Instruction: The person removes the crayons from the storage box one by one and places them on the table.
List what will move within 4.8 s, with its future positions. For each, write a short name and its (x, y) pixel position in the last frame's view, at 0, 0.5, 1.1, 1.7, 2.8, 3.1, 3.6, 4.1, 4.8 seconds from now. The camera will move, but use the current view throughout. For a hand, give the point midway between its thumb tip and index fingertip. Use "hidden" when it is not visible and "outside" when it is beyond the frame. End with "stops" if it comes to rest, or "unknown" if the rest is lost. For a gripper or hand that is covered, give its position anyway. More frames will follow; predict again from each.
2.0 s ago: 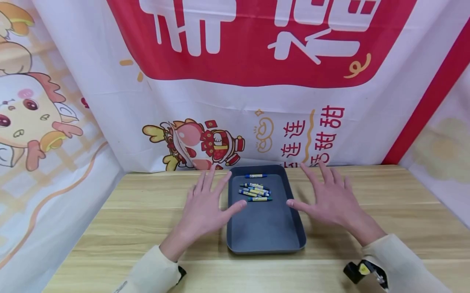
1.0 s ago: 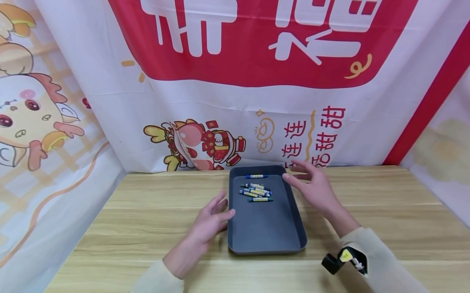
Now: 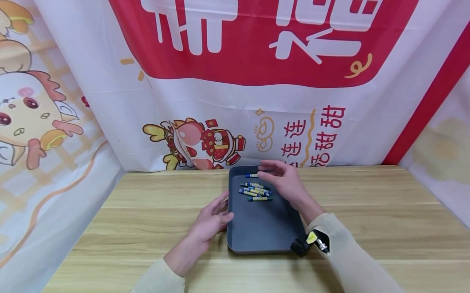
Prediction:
right hand: (256, 167) (250, 168) (249, 173) (250, 180) (251, 186) (251, 186) (251, 186) (251, 185) (252, 178)

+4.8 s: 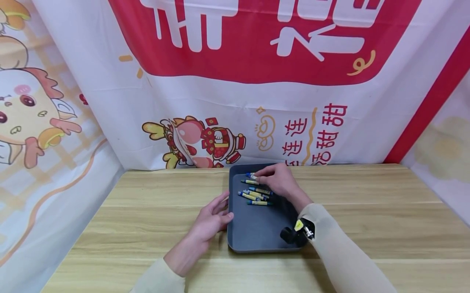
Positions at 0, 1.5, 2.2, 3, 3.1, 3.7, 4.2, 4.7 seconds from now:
dark blue crayon with yellow wrapper: (257, 178) (284, 170) (297, 174) (305, 181) (305, 181) (304, 183) stops
right hand: (252, 177) (280, 167) (294, 172) (301, 180) stops

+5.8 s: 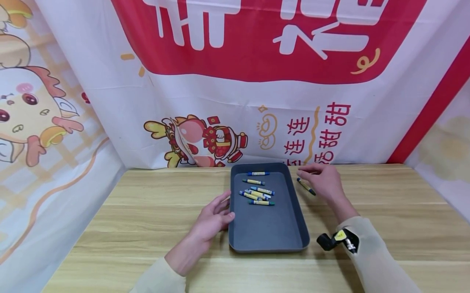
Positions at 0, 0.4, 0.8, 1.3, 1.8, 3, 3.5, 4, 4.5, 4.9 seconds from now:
right hand: (295, 170) (288, 166) (276, 165) (262, 168) (253, 173) (251, 181) (253, 183) (254, 186) stops

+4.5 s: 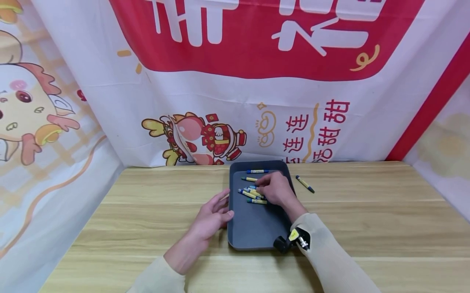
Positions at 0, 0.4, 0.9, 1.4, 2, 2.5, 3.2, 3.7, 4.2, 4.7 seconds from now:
light blue crayon with yellow wrapper: (257, 188) (257, 188) (257, 188) (259, 185) (261, 182) (259, 177) (276, 170) (290, 166) (306, 168) (315, 172)
right hand: (253, 186) (253, 187) (253, 187) (254, 181) (255, 179) (255, 176) (273, 168) (287, 165) (301, 167) (310, 171)

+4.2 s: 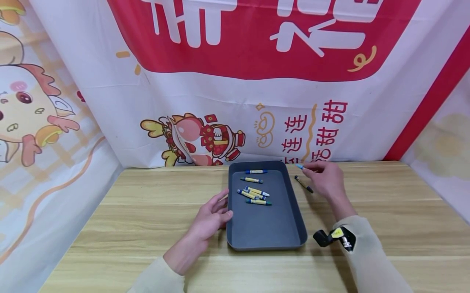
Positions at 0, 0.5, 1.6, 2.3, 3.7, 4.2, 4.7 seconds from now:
light blue crayon with yellow wrapper: (304, 168) (313, 172) (314, 180) (311, 180) (306, 181) stops
right hand: (300, 167) (308, 172) (309, 177) (306, 178) (302, 178) (298, 171) (286, 165)

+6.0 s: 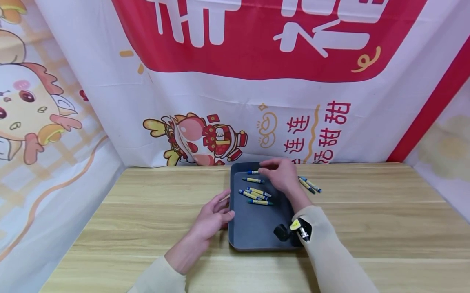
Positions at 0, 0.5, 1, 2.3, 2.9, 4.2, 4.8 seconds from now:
dark green crayon with yellow wrapper: (253, 180) (253, 180) (253, 180) (253, 180) (253, 181) (255, 175) (258, 170)
right hand: (257, 166) (252, 165) (250, 169) (249, 177) (249, 180) (251, 174) (256, 169)

